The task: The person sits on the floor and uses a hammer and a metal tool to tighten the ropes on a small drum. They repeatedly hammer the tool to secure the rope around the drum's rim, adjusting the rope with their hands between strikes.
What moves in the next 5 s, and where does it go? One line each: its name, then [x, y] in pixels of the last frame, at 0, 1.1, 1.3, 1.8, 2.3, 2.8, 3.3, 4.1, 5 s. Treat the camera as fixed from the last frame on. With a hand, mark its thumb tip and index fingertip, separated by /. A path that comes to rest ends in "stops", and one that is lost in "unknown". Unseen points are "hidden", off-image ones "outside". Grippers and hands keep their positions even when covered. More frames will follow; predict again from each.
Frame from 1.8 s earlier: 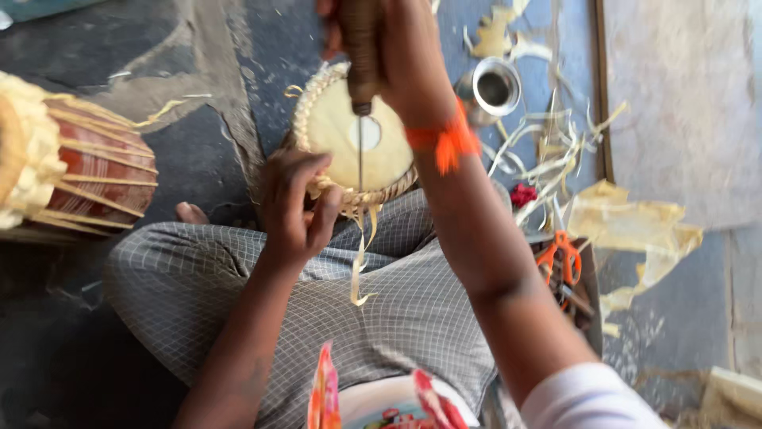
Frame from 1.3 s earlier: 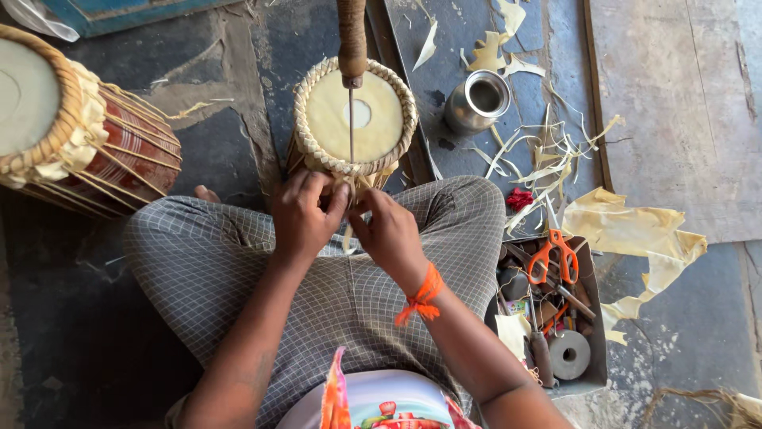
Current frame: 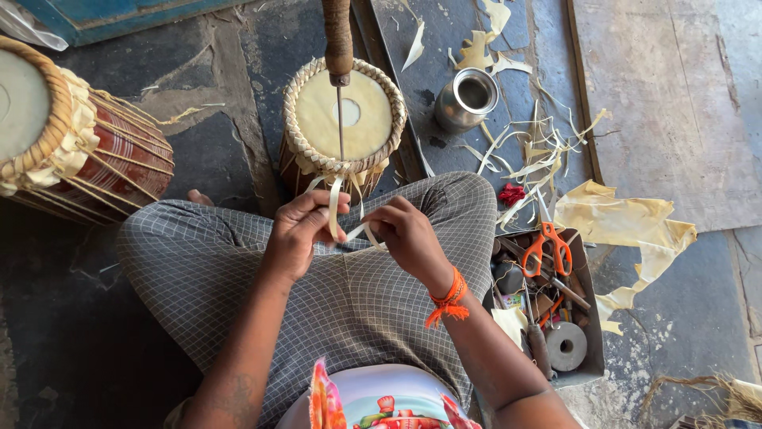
metal awl with wooden handle: [339, 66] [339, 66] [339, 66] [339, 66] [340, 45] [350, 185] [357, 290] [359, 304] [359, 304]
small drum with braided rim: [342, 125] [342, 125] [342, 125] [342, 125] [349, 117] [332, 111] [335, 104] [331, 111] [338, 112]
pale rawhide lacing strip: [348, 220] [344, 209] [352, 211] [347, 208] [357, 204] [358, 212] stops
left hand: [328, 207]/[343, 203] [324, 198]/[327, 191] [326, 193]/[328, 188] [331, 192]/[333, 186] [345, 182]/[323, 171] [350, 187]/[359, 172] [346, 173]/[334, 151] [344, 175]/[336, 157] [347, 181]/[339, 156]
right hand: [370, 223]/[366, 219] [357, 209]/[361, 193] [370, 215]/[372, 201] [374, 203]/[373, 194] [313, 9]/outside outside [362, 277]/[341, 262] [354, 135]/[350, 109] [354, 167]/[346, 138]

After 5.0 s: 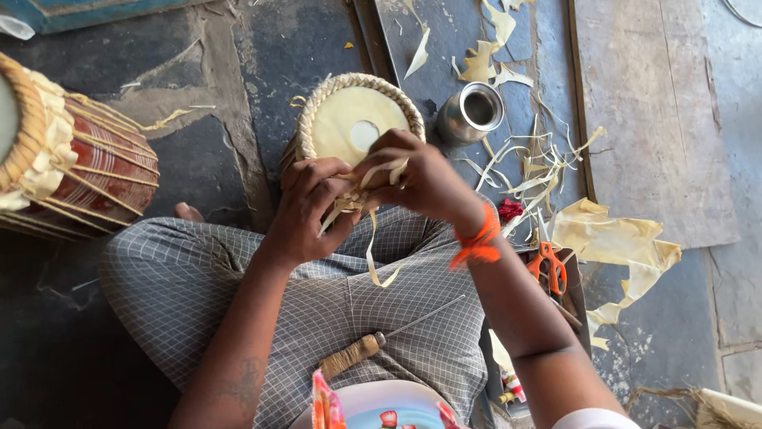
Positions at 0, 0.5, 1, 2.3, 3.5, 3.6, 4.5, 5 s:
metal awl with wooden handle: [366, 347] [366, 347] [366, 347] [586, 78] [333, 12] [309, 7] [414, 39] [389, 105]
small drum with braided rim: [357, 141] [350, 130] [357, 132] [348, 129] [337, 134] [344, 137] [366, 120] [371, 162]
left hand: [358, 209]/[351, 183] [355, 198]/[348, 184] [358, 213]/[349, 172] [360, 161]/[352, 156] [357, 159]/[352, 156] [360, 166]/[354, 164] [372, 148]/[366, 146] [365, 159]/[360, 159]
right hand: [369, 197]/[362, 166] [360, 151]/[367, 150] [413, 296]/[382, 284] [580, 68]/[573, 59] [383, 33]/[365, 55] [370, 24]/[354, 52] [313, 41]/[302, 51] [402, 16]/outside

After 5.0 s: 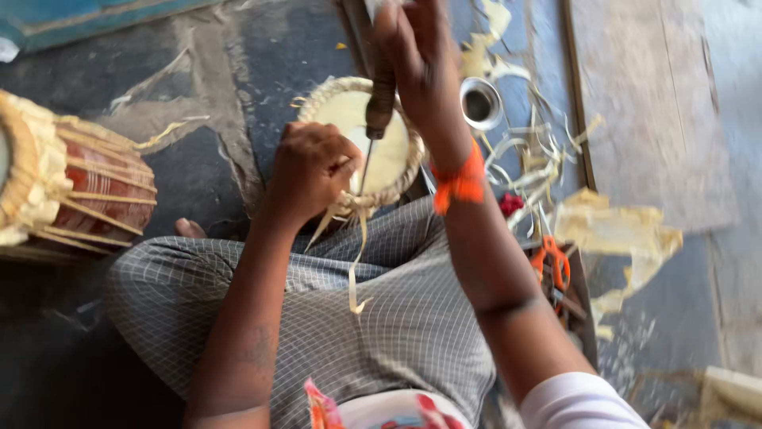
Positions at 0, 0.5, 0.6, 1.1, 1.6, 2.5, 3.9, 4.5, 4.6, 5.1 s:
metal awl with wooden handle: [379, 113] [399, 128] [399, 128] [399, 128] [399, 128] [399, 128] [352, 117] [390, 349] [407, 380] [407, 380]
small drum with braided rim: [357, 145] [357, 145] [357, 145] [357, 145] [357, 145] [357, 145] [384, 167] [385, 172] [385, 180] [390, 176]
pale rawhide lacing strip: [355, 262] [367, 218] [344, 223] [288, 242] [329, 265] [326, 251] [374, 271] [388, 252] [389, 256] [401, 206]
left hand: [358, 160]/[353, 161] [379, 231]/[369, 232] [347, 230]/[352, 229] [267, 245]/[271, 242] [349, 289]/[346, 253] [335, 232]/[336, 228] [373, 236]/[391, 230] [381, 235]/[369, 222] [382, 237]/[370, 224] [386, 244]/[379, 227]
right hand: [391, 17]/outside [341, 343]/[334, 345] [335, 338]/[330, 341] [343, 313]/[334, 324] [362, 299]/[355, 286] [375, 246]/[377, 239] [336, 93]/[367, 5] [396, 350]/[381, 332] [399, 246]/[404, 226] [403, 186]/[402, 170]

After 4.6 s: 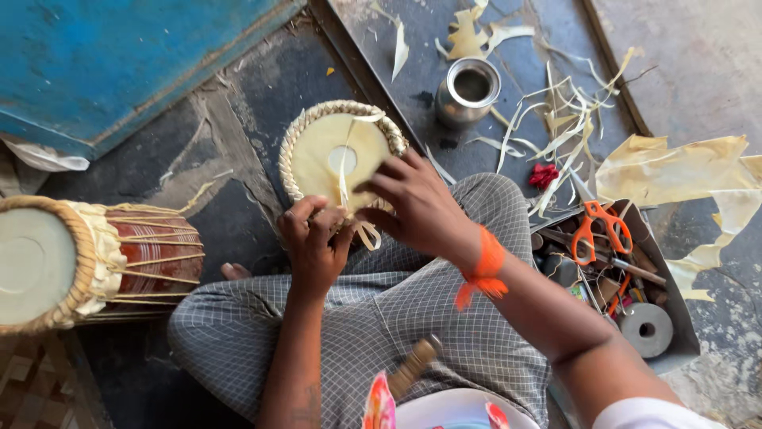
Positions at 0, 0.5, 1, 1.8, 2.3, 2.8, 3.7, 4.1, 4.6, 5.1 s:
metal awl with wooden handle: [421, 354] [421, 354] [421, 354] [421, 354] [403, 316] [506, 66] [375, 104] [496, 163] [571, 236] [560, 249]
small drum with braided rim: [343, 164] [343, 160] [337, 153] [343, 179] [328, 163] [318, 154] [321, 162] [331, 175] stops
pale rawhide lacing strip: [368, 235] [351, 183] [389, 214] [353, 174] [355, 141] [325, 144] [333, 155] [342, 161] [341, 156] [342, 154]
left hand: [358, 219]/[342, 209] [361, 223]/[347, 209] [365, 217]/[343, 209] [352, 215]/[335, 199] [348, 176]/[339, 167] [327, 156]/[329, 154] [338, 155]/[321, 144] [357, 172]/[318, 133] [355, 168]/[317, 133] [354, 166]/[319, 135]
right hand: [366, 221]/[364, 202] [345, 163]/[343, 150] [348, 188]/[352, 179] [426, 124]/[442, 129] [404, 327]/[373, 302] outside/[505, 10] outside/[342, 28] [499, 164]/[451, 146] [593, 242]/[518, 211] [554, 260]/[511, 225]

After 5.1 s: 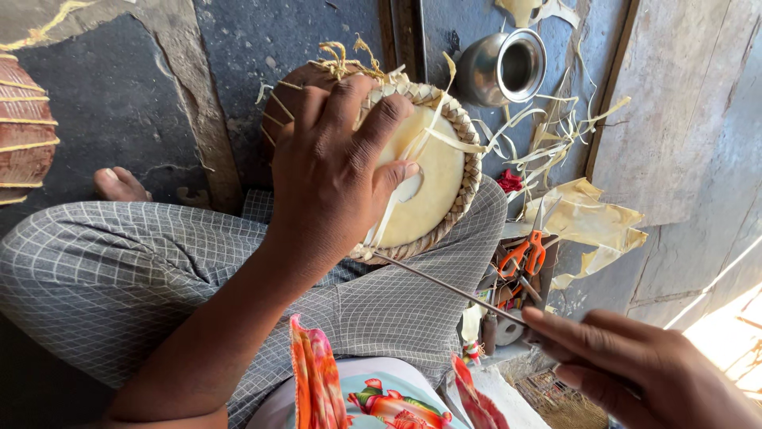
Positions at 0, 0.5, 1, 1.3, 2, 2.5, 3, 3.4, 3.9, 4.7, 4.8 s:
metal awl with wooden handle: [550, 340] [496, 368] [437, 372] [442, 370] [444, 358] [450, 347] [457, 352] [457, 342] [454, 345] [481, 399] [483, 400]
small drum with braided rim: [388, 164] [406, 172] [405, 181] [408, 189] [428, 178] [438, 186] [445, 181] [449, 184] [466, 228] [554, 387] [554, 387]
pale rawhide lacing strip: [414, 149] [430, 151] [423, 147] [419, 148] [411, 142] [414, 142] [415, 135] [414, 134] [406, 192] [435, 274] [427, 278]
left hand: [418, 170]/[404, 108] [430, 165]/[425, 107] [424, 161]/[419, 106] [425, 165]/[418, 104] [419, 155]/[409, 91] [419, 159]/[414, 94] [418, 159]/[415, 94] [417, 157]/[416, 91] [421, 153]/[423, 139] [447, 327]/[438, 299] [451, 346]/[444, 324]
right hand: [565, 377]/[532, 310] [496, 396]/[493, 356] [450, 400]/[433, 354] [443, 392]/[442, 345] [441, 383]/[440, 333] [442, 371]/[444, 324] [453, 366]/[446, 318] [444, 362]/[448, 315] [459, 339]/[440, 304] [467, 338]/[448, 321] [443, 335]/[435, 322]

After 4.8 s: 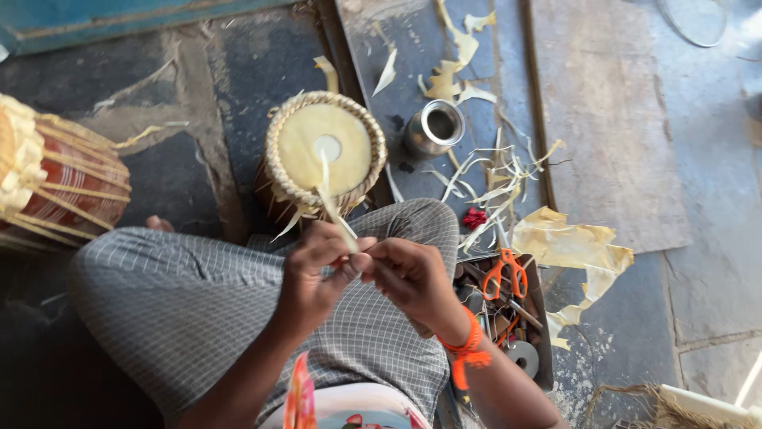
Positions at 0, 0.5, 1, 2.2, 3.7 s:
metal awl with wooden handle: [399, 296] [395, 315] [394, 287] [396, 290] [430, 339]
small drum with braided rim: [324, 153] [324, 153] [324, 153] [324, 153] [332, 126]
pale rawhide lacing strip: [339, 220] [325, 234] [315, 170] [316, 172] [319, 160]
left hand: [367, 263]/[361, 252] [352, 260]/[341, 257] [309, 186]/[294, 194] [315, 190]/[300, 193] [320, 180]/[306, 175]
right hand: [367, 264]/[365, 262] [359, 268]/[359, 263] [387, 302]/[386, 261] [379, 314]/[375, 271] [352, 215]/[348, 192]

